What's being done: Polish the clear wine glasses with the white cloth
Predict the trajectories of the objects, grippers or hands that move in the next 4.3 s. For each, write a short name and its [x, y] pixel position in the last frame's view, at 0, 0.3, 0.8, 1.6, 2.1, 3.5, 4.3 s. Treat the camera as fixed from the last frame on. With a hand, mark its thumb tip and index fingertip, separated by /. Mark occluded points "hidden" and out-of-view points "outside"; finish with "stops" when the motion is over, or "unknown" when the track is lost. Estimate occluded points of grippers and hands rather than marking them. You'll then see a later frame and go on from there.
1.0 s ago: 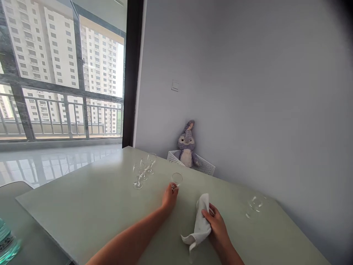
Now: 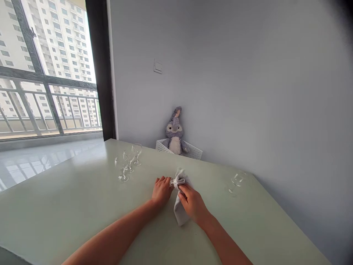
white cloth: [180, 199] [184, 201] [196, 202] [194, 192] [198, 202] [185, 183] [184, 195]
clear wine glass: [176, 180] [180, 186] [187, 191] [191, 179] [197, 183] [183, 185] [181, 181]
left hand: [173, 185]/[173, 187] [176, 188]/[179, 182] [183, 190]/[181, 199] [189, 186]/[187, 172] [184, 187]/[188, 176] [175, 190]/[177, 182] [186, 177]/[184, 173]
right hand: [181, 194]/[175, 187] [184, 194]/[179, 187] [193, 198]/[190, 197] [192, 185]/[190, 182] [197, 198]/[193, 199] [190, 171]/[183, 176] [187, 184]/[182, 190]

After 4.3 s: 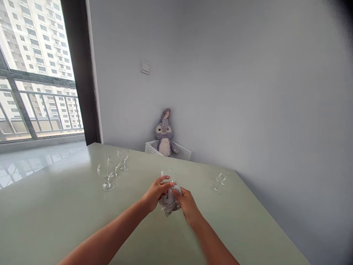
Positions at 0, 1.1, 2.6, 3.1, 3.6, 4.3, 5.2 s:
white cloth: [171, 200] [157, 208] [157, 208] [157, 208] [162, 200] [168, 197] [181, 192]
clear wine glass: [167, 187] [172, 182] [217, 182] [216, 178] stops
clear wine glass: [123, 159] [123, 159] [123, 159] [135, 165] [147, 170] [169, 181] [177, 186]
left hand: [173, 182]/[171, 177] [178, 189]/[171, 172] [137, 177]/[133, 173] unknown
right hand: [173, 189]/[170, 195] [174, 193]/[172, 188] [214, 190]/[217, 189] [187, 207]/[184, 206] [164, 202]/[164, 207] unknown

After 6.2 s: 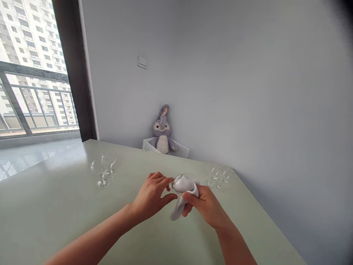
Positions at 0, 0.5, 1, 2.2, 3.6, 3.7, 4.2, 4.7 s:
white cloth: [184, 193] [193, 200] [176, 180] [165, 196] [152, 231] stops
clear wine glass: [179, 185] [176, 201] [171, 187] [170, 170] [182, 175] [193, 176] [203, 173] [202, 173]
left hand: [177, 194]/[174, 192] [171, 202]/[173, 212] [160, 192]/[156, 198] [166, 179]/[167, 174] [170, 189]/[171, 183] [169, 191]/[170, 188] [168, 190]/[169, 194] [153, 183]/[153, 178]
right hand: [184, 196]/[180, 201] [203, 206]/[193, 210] [174, 202]/[166, 189] [154, 209]/[157, 187] [176, 185]/[175, 190] [188, 181]/[187, 185] [199, 178]/[199, 179] [156, 228]/[156, 225]

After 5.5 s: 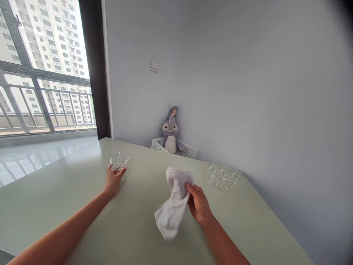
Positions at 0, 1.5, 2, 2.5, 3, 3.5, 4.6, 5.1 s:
white cloth: [174, 203] [177, 198] [179, 196] [176, 197] [176, 196] [176, 198] [180, 187] [172, 201]
clear wine glass: [117, 166] [174, 191] [175, 189] [174, 188] [174, 187] [174, 189] [178, 194] [175, 185]
left hand: [126, 167]/[113, 162] [171, 198]/[171, 199] [171, 196]/[171, 195] [169, 192]/[168, 190] [169, 191]/[166, 192] [170, 193]/[165, 195] [171, 197]/[172, 191] [169, 192]/[173, 184]
right hand: [186, 183]/[185, 192] [176, 202]/[173, 202] [178, 196]/[174, 195] [175, 195]/[173, 192] [177, 191]/[174, 191] [175, 198]/[173, 194] [186, 179]/[178, 182] [175, 191]/[166, 187]

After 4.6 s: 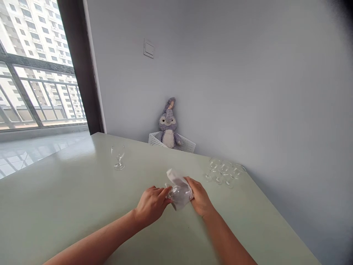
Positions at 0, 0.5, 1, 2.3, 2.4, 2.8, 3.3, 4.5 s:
white cloth: [179, 187] [171, 203] [167, 196] [154, 207] [154, 207] [154, 207] [154, 207] [152, 201]
clear wine glass: [178, 194] [174, 185] [160, 188] [166, 184] [199, 179] [220, 182] hidden [217, 178]
left hand: [170, 198]/[171, 191] [167, 193]/[171, 184] [163, 183]/[163, 180] [170, 193]/[167, 177] [166, 191]/[165, 180] [167, 194]/[168, 189] [162, 188]/[164, 182] [126, 161]/[116, 153]
right hand: [186, 178]/[177, 181] [174, 193]/[164, 188] [169, 194]/[165, 193] [172, 192]/[174, 196] [193, 188]/[193, 189] [216, 187]/[215, 190] unknown

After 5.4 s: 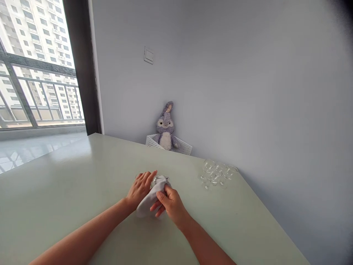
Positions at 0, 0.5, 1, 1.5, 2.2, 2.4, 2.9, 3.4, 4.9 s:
white cloth: [153, 196] [163, 190] [172, 191] [180, 202] [171, 186] [174, 189] [164, 190] [160, 195] [168, 226]
clear wine glass: [158, 182] [160, 182] [170, 184] [169, 204] [167, 190] [169, 193] [166, 181] [155, 187] [162, 185]
left hand: [153, 184]/[157, 173] [160, 189]/[159, 182] [167, 195]/[165, 188] [162, 200]/[168, 220] [167, 202]/[161, 206] [167, 198]/[167, 186] [161, 188]/[163, 177] [159, 181]/[161, 181] [166, 197]/[165, 177]
right hand: [156, 190]/[153, 193] [164, 191]/[162, 192] [173, 190]/[170, 191] [185, 210]/[182, 214] [169, 185]/[167, 189] [177, 174]/[171, 179] [166, 186]/[158, 185] [160, 191]/[159, 192] [162, 192]/[162, 193]

